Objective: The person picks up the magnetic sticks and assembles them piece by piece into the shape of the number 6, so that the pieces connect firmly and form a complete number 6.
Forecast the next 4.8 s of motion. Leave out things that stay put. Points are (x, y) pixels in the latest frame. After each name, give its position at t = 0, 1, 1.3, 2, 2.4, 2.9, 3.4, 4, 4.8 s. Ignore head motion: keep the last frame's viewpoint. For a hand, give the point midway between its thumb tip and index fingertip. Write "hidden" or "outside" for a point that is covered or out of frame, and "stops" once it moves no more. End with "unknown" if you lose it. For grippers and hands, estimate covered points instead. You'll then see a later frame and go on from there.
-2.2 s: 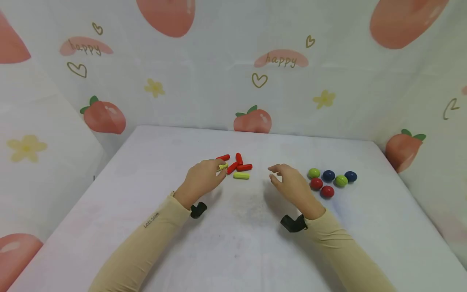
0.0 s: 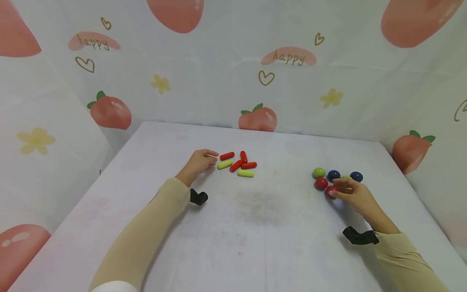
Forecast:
yellow-green magnetic stick: (225, 165) (226, 163) (225, 164) (228, 155) (250, 172) (253, 184) (257, 182) stops
left hand: (215, 157) (219, 167) (219, 167) (222, 158) (243, 175) (248, 185) (251, 184) stops

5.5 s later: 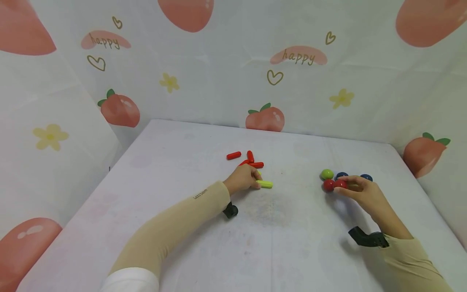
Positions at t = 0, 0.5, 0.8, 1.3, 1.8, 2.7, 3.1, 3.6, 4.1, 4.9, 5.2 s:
red magnetic ball: (340, 186) (314, 173) (296, 178) (279, 185) stops
right hand: (337, 185) (311, 172) (292, 177) (275, 185) (275, 185) (274, 185) (274, 184) (291, 172) (325, 165) (330, 183) (327, 185)

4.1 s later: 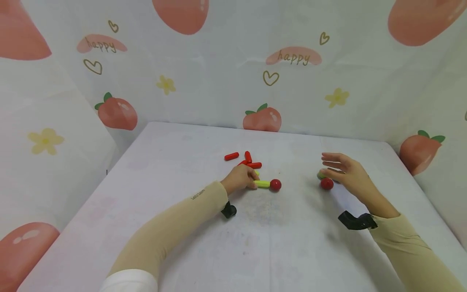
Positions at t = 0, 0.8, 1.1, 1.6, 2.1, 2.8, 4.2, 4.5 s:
red magnetic ball: (327, 184) (327, 184) (324, 185) (322, 187) (321, 188) (313, 181) (271, 198) (270, 200)
right hand: (321, 163) (327, 182) (324, 184) (320, 187) (319, 188) (311, 181) (267, 199) (265, 201)

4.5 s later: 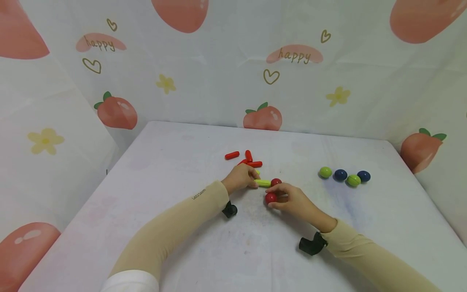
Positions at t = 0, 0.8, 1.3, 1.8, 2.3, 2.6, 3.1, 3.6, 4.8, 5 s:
left hand: (257, 185) (258, 185) (257, 184) (257, 184) (258, 185) (258, 185) (258, 185) (258, 185) (273, 199) (273, 201)
right hand: (266, 200) (266, 200) (266, 201) (268, 197) (276, 179) (273, 180) (273, 184) stops

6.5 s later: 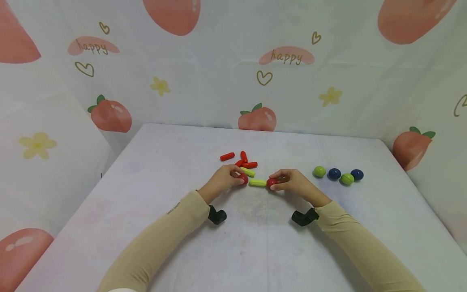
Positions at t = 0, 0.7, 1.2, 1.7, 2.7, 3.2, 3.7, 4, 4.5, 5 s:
left hand: (242, 179) (243, 180) (244, 181) (244, 181) (240, 173) (233, 158) (236, 166) (235, 168) (233, 166) (228, 161)

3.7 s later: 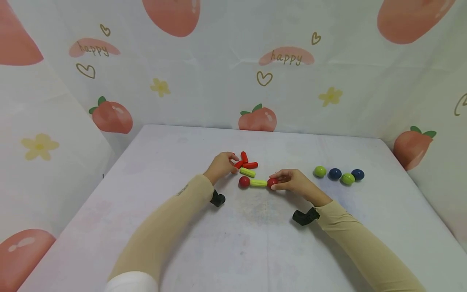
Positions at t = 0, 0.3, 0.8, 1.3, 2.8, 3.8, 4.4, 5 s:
red magnetic stick: (238, 165) (238, 165) (237, 164) (231, 159) (240, 195) stops
left hand: (236, 167) (235, 168) (233, 167) (228, 162) (239, 196) stops

